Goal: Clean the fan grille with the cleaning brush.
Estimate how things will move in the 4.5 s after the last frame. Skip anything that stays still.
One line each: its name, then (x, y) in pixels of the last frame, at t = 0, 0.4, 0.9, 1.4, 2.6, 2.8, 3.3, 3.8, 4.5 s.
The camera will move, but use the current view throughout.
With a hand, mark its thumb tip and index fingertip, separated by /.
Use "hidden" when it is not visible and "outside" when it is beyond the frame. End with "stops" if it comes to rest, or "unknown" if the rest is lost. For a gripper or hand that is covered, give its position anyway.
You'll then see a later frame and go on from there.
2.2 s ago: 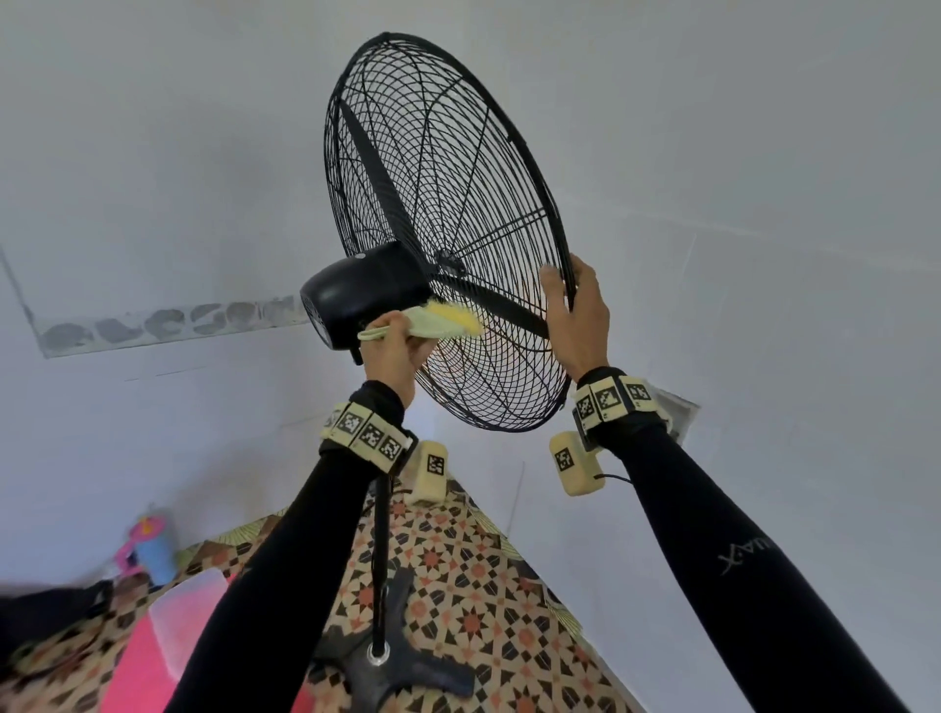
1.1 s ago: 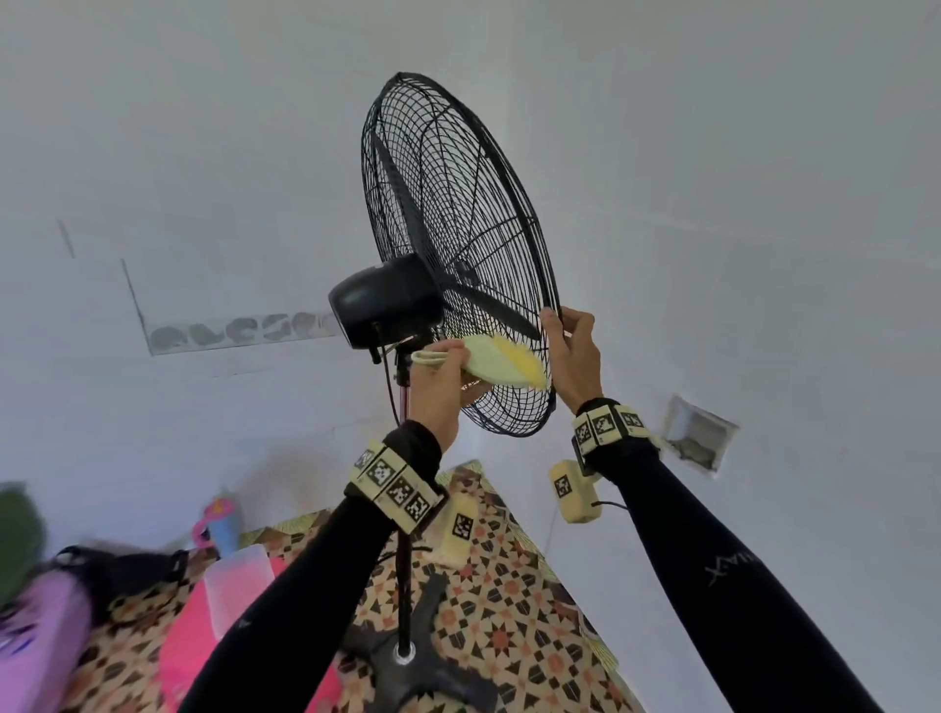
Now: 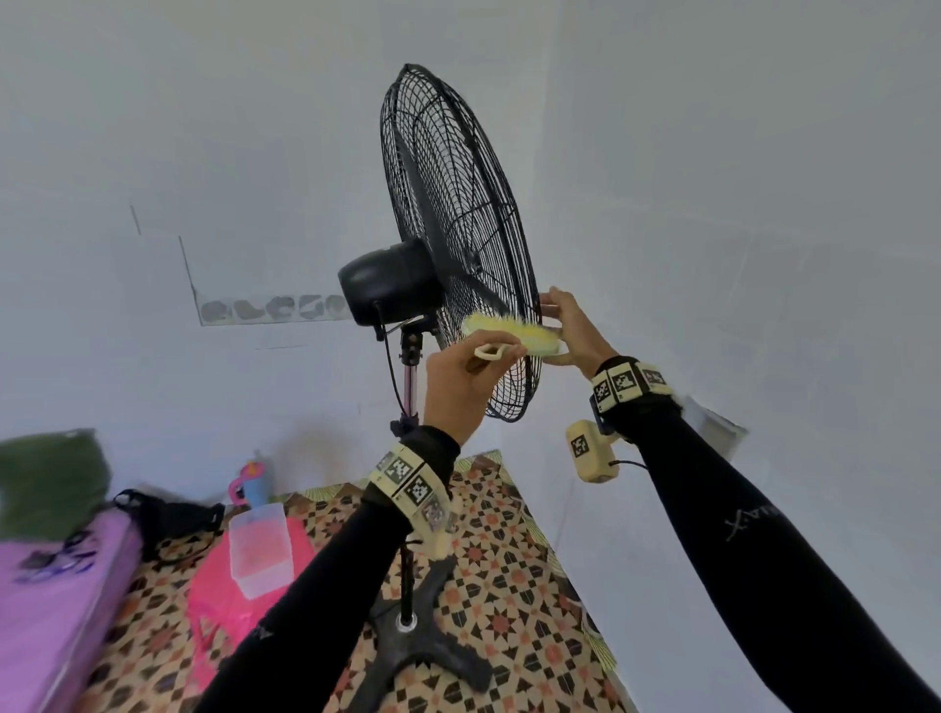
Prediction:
yellow-bristled pale green cleaning brush: (515, 338) (480, 342) (490, 343) (432, 316) (425, 270) (418, 255) (418, 257) (406, 245) (439, 278)
black pedestal fan with wire grille: (453, 265) (462, 266) (459, 264) (449, 256) (414, 239) stops
left hand: (517, 349)/(511, 347) (467, 352)/(472, 352) (464, 348)/(471, 348) (410, 316)/(412, 315) (402, 257)/(408, 256) (392, 244)/(397, 245) (405, 280)/(408, 272) (388, 270)/(393, 261) (409, 302)/(427, 283)
right hand: (552, 288)/(533, 301) (552, 288)/(532, 302) (550, 283)/(540, 301) (514, 260)/(543, 270) (489, 221)/(522, 220) (489, 221)/(524, 220) stops

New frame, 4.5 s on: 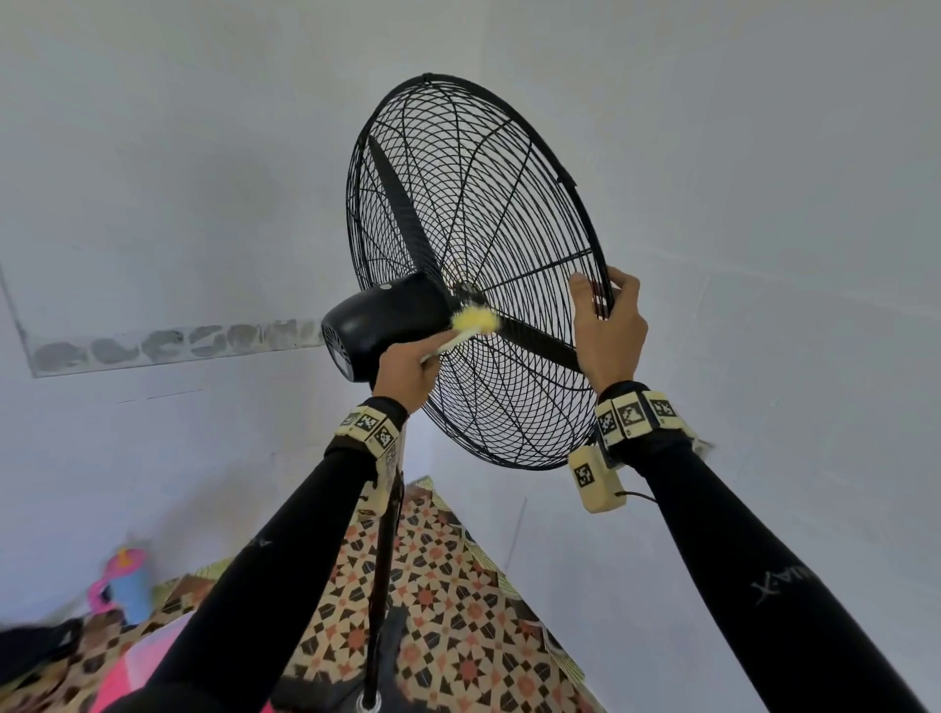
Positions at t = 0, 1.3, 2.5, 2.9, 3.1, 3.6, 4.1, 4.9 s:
yellow-bristled pale green cleaning brush: (468, 326) (485, 330) (487, 295) (482, 286) (505, 365) (509, 374) (532, 387) (524, 271)
black pedestal fan with wire grille: (463, 287) (466, 289) (465, 288) (465, 288) (469, 289) (469, 289) (475, 291) (490, 300)
left hand: (431, 356)/(451, 332) (445, 357)/(473, 331) (460, 338)/(479, 300) (443, 330)/(464, 293) (461, 384)/(501, 364) (461, 388)/(500, 369) (480, 399)/(527, 381) (475, 318)/(499, 276)
right hand: (581, 275)/(600, 273) (579, 275)/(599, 275) (577, 279)/(598, 278) (576, 279)/(596, 278) (579, 279)/(599, 278) (617, 285)/(602, 285) (627, 305)/(599, 308) (623, 315)/(602, 306)

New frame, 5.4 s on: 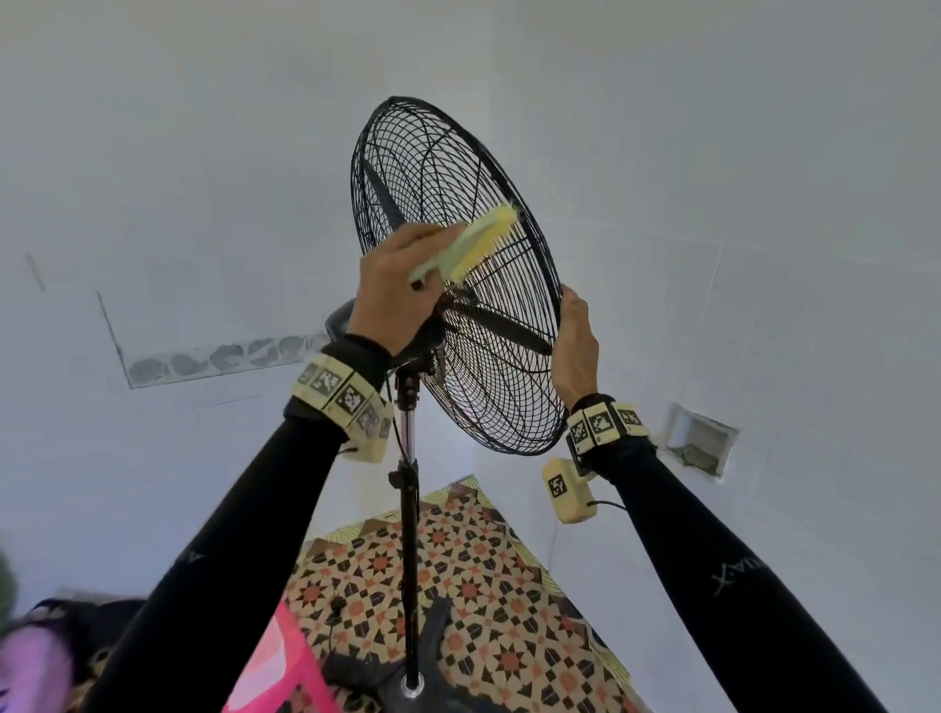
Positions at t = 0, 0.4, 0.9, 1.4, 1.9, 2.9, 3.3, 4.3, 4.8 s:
yellow-bristled pale green cleaning brush: (470, 245) (531, 343) (537, 365) (537, 359) (523, 266) (550, 344) (541, 292) (539, 274) (593, 270)
black pedestal fan with wire grille: (454, 293) (456, 293) (462, 294) (468, 296) (472, 296) (470, 295) (478, 295) (433, 281) (430, 273)
left hand: (436, 269)/(450, 226) (484, 351)/(521, 329) (491, 376)/(529, 352) (499, 357)/(533, 326) (507, 289)/(529, 262) (529, 368)/(570, 336) (531, 325)/(560, 288) (483, 277)/(530, 239) (505, 243)/(548, 187)
right hand: (576, 292)/(558, 288) (589, 283)/(562, 283) (603, 282)/(556, 286) (605, 291)/(562, 292) (603, 291)/(559, 294) (629, 287)/(560, 300) (623, 290)/(560, 301) (527, 279)/(560, 239) (585, 269)/(613, 247)

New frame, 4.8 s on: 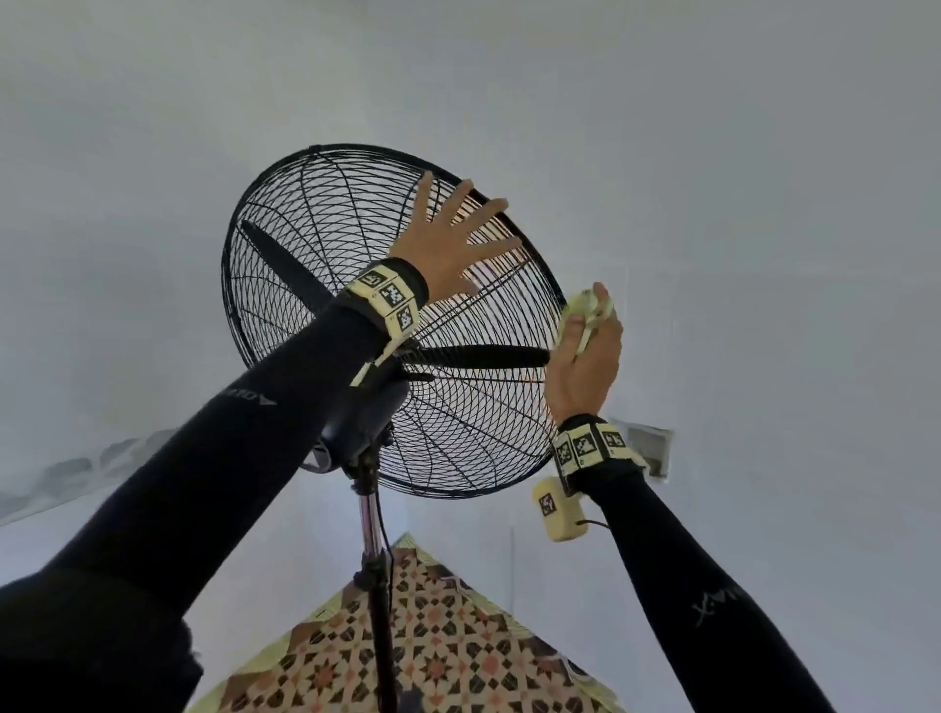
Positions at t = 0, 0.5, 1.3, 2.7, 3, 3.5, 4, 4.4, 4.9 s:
yellow-bristled pale green cleaning brush: (587, 312) (563, 253) (509, 290) (417, 334) (400, 354) (410, 344) (446, 334) (426, 334) (423, 336)
black pedestal fan with wire grille: (394, 335) (387, 331) (375, 332) (344, 324) (343, 324) (345, 326) (351, 326) (359, 326) (364, 326)
left hand: (476, 292)/(518, 231) (478, 287)/(512, 223) (476, 291)/(512, 228) (407, 286)/(424, 173) (404, 285)/(424, 172) (405, 285)/(424, 173) (407, 281)/(423, 165) (413, 280)/(432, 162) (410, 285)/(434, 166)
right hand: (583, 312)/(600, 286) (562, 265)/(593, 237) (496, 313)/(505, 315) (406, 351)/(410, 349) (387, 375)/(390, 370) (404, 364)/(397, 361) (431, 348)/(423, 347) (417, 350)/(411, 353) (418, 351)/(411, 354)

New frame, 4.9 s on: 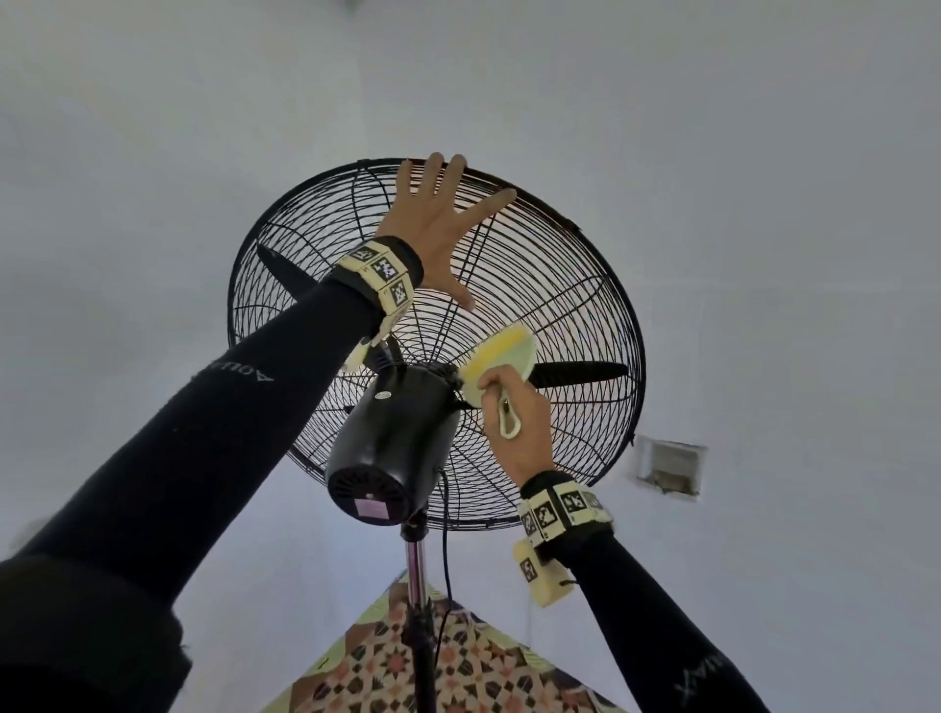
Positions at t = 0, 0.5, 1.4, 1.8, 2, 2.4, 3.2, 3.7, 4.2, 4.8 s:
yellow-bristled pale green cleaning brush: (500, 365) (522, 364) (464, 361) (458, 362) (434, 354) (439, 344) (445, 330) (442, 329) (477, 342) (489, 307)
left hand: (481, 309)/(512, 182) (476, 308)/(505, 180) (432, 295)/(446, 168) stops
right hand: (496, 381)/(486, 385) (507, 377)/(497, 375) (451, 404)/(453, 393) (443, 411)/(445, 397) (437, 401)/(433, 387) (434, 385)/(433, 378) (437, 364)/(442, 350) (446, 361)/(453, 299) (462, 360)/(488, 315) (459, 323)/(465, 313)

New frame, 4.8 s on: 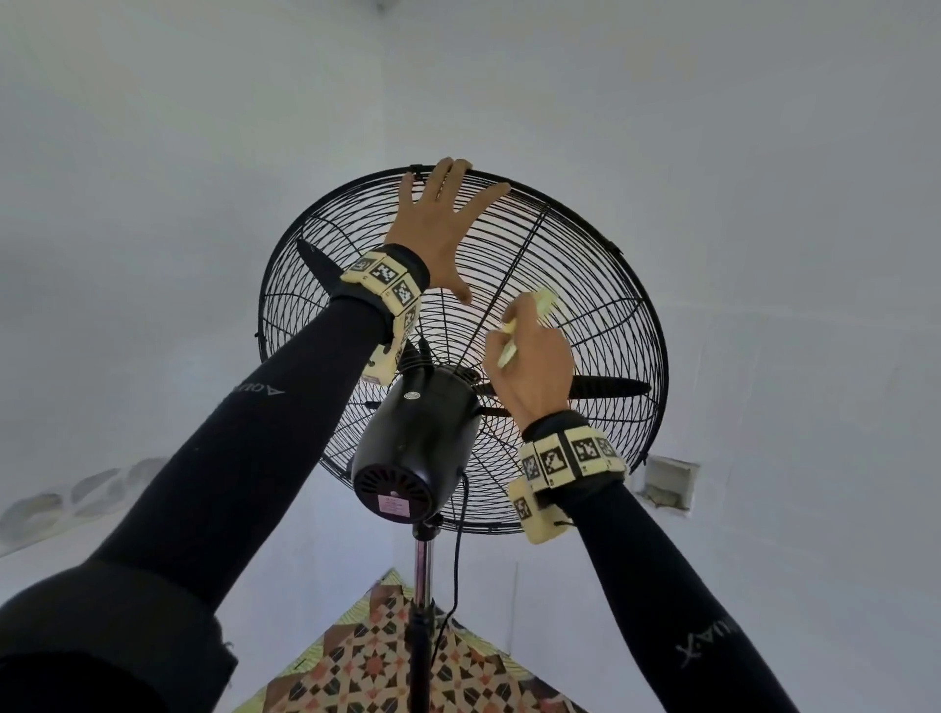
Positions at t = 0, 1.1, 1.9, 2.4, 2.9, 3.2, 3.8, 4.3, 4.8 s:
yellow-bristled pale green cleaning brush: (529, 316) (524, 314) (535, 282) (553, 281) (576, 298) (550, 242) (591, 270) (584, 219) (611, 236)
left hand: (470, 302)/(497, 181) (485, 297)/(518, 180) (487, 294)/(527, 178) (503, 296)/(530, 178) (494, 295)/(535, 184) (486, 295)/(534, 191) (485, 294)/(531, 187) (487, 294)/(530, 187) (480, 292)/(521, 186)
right hand: (499, 330)/(505, 320) (494, 341)/(526, 328) (508, 313)/(520, 308) (523, 314)/(534, 311) (554, 320)/(562, 324) (553, 248)/(555, 230) (586, 253)/(612, 227) (611, 203)/(609, 193) (626, 189)/(636, 211)

